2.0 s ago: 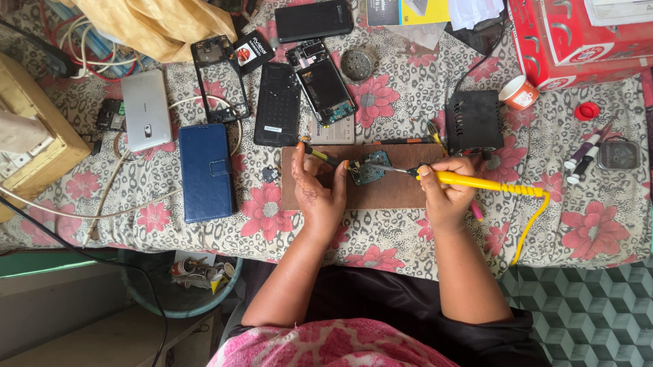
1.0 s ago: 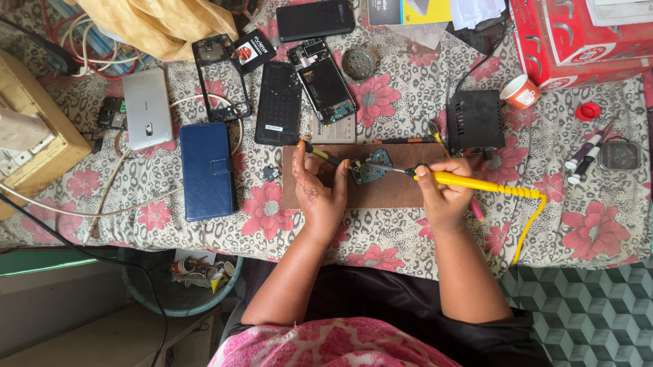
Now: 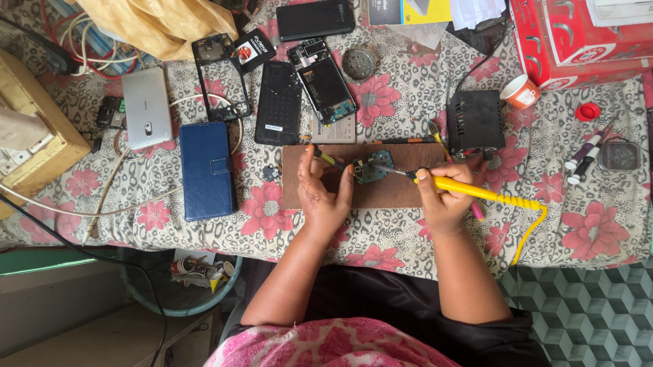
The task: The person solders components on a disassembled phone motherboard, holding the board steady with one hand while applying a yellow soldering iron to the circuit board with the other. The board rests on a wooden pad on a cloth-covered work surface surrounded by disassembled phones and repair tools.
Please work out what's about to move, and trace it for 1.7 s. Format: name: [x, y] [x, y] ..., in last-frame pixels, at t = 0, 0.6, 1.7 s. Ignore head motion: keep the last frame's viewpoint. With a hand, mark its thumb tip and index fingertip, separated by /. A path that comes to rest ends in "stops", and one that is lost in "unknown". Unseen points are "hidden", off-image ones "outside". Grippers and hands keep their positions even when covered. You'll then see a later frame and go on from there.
black and yellow-green screwdriver: [333, 161] [328, 147] [328, 141]
left hand: [349, 170]/[309, 146] [345, 154]/[299, 128] [343, 151]/[301, 118]

